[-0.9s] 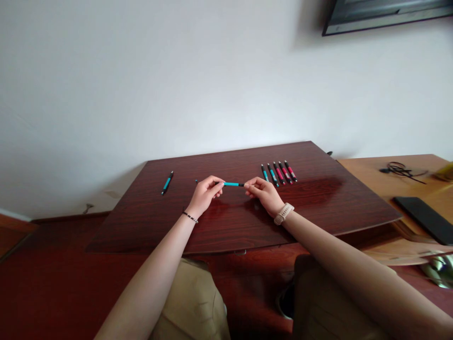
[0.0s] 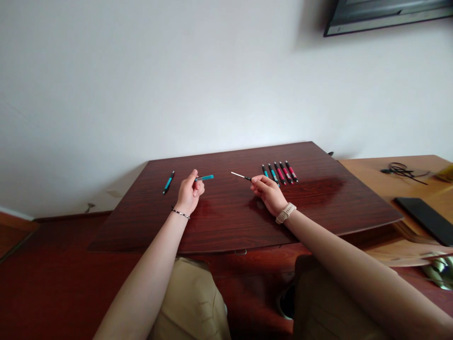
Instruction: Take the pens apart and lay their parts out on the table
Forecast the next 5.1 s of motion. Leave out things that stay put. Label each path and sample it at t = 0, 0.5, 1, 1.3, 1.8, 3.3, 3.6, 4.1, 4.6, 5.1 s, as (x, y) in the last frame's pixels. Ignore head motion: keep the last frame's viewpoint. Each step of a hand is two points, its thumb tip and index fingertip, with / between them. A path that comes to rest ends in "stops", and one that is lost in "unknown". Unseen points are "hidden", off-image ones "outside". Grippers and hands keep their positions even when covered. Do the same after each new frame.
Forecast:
teal pen barrel: (205, 178) (192, 187) (187, 184) (212, 179) (230, 190) (212, 182) (216, 181) (219, 180) stops
black pen grip section: (248, 179) (247, 179) (248, 189) (251, 188) hidden hidden hidden hidden hidden hidden
thin white ink refill: (239, 175) (237, 176) (241, 186) (244, 182) stops
left hand: (196, 170)/(196, 190) (194, 170)/(189, 193) (187, 167)/(188, 191) (201, 169)/(199, 190) (225, 183)/(219, 195) (212, 185)/(210, 185) (216, 186)/(213, 187) (218, 185)/(215, 187) (221, 184)/(218, 186) (221, 182)/(220, 183)
right hand: (252, 180)/(253, 183) (251, 180)/(252, 183) (252, 188)/(255, 190) (247, 190)/(250, 185) (244, 184)/(239, 186) (240, 194)/(236, 188) stops

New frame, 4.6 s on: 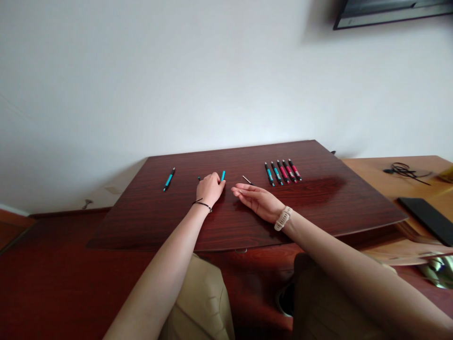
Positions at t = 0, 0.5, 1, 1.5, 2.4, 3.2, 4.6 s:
small white plastic pen piece: hidden hidden (239, 191) (218, 177) (208, 175) (206, 176) (211, 177)
left hand: (223, 181)/(220, 183) (224, 179)/(223, 180) (237, 191)/(240, 192) (215, 177)/(217, 179) (206, 176)/(210, 176) (205, 175)/(209, 177) (208, 176)/(213, 177)

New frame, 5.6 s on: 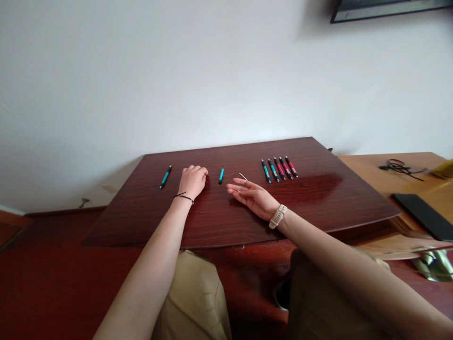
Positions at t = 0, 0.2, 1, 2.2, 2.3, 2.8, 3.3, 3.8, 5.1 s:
small white plastic pen piece: (239, 192) (239, 192) hidden hidden hidden hidden (213, 175) stops
left hand: (204, 176)/(208, 177) (204, 176)/(208, 176) (240, 191)/(242, 193) (209, 173)/(210, 176) (211, 173)/(212, 176) (213, 175)/(215, 176) (209, 173)/(213, 173) (203, 175)/(207, 166) (197, 175)/(206, 178)

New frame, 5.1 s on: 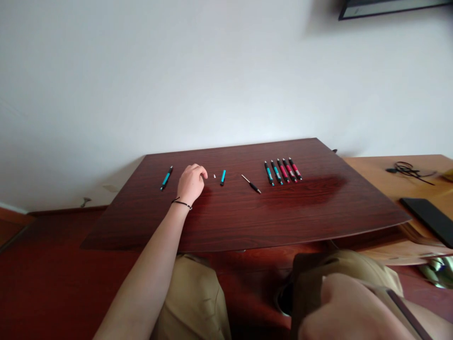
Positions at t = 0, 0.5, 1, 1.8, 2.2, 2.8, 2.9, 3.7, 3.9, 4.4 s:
black pen grip section: (255, 188) (255, 188) (255, 188) (251, 185) (246, 185) (244, 184) (246, 184) (250, 185) (251, 185) (255, 185)
thin white ink refill: (246, 179) (246, 179) (246, 179) (243, 180) (234, 184) (233, 184) (231, 182) (222, 175) (223, 175) (226, 177)
left hand: (198, 177)/(207, 180) (207, 178)/(214, 182) (211, 180)/(218, 185) (214, 184)/(222, 189) (221, 185)/(223, 182) (225, 184)/(226, 186) (221, 180)/(221, 183) (207, 175)/(207, 177) (208, 175)/(208, 176) (212, 176)/(212, 178)

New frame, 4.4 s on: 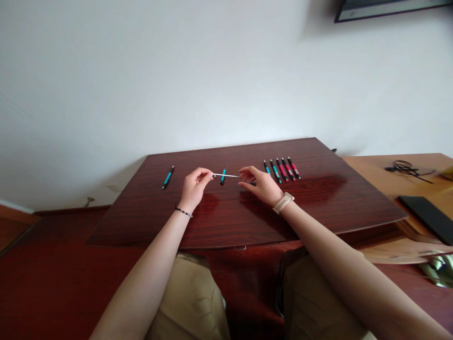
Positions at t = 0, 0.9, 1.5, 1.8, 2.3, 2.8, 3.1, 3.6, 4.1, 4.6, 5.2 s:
left hand: (212, 175)/(212, 176) (225, 180)/(225, 184) (229, 185)/(228, 189) (229, 186)/(228, 190) (235, 193)/(234, 197) (239, 196)/(238, 200) stops
right hand: (241, 183)/(240, 175) (247, 180)/(246, 180) (248, 179)/(247, 180) (251, 177)/(248, 178) (249, 177)/(245, 178) (242, 173)/(237, 174) (238, 177)/(242, 174) (240, 176)/(240, 170) (248, 170)/(244, 164) (241, 175)/(241, 173) (249, 169)/(247, 169)

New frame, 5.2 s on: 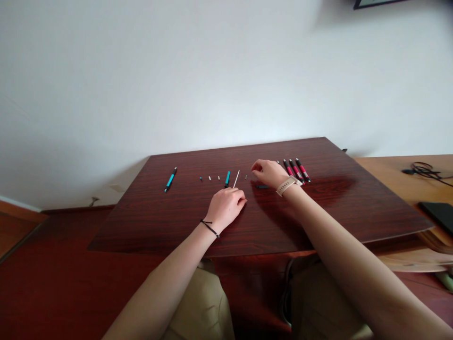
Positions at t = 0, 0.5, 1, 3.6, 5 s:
black pen grip section: (263, 187) (262, 189) (247, 186) (260, 172) (255, 177)
left hand: (244, 200)/(243, 204) (244, 199)/(243, 202) (243, 188)/(243, 193) (229, 179)/(225, 192) (233, 181)/(228, 194)
right hand: (255, 172)/(253, 172) (265, 188)/(265, 188) (248, 185)/(249, 183) (257, 174)/(254, 172) (252, 181)/(251, 171)

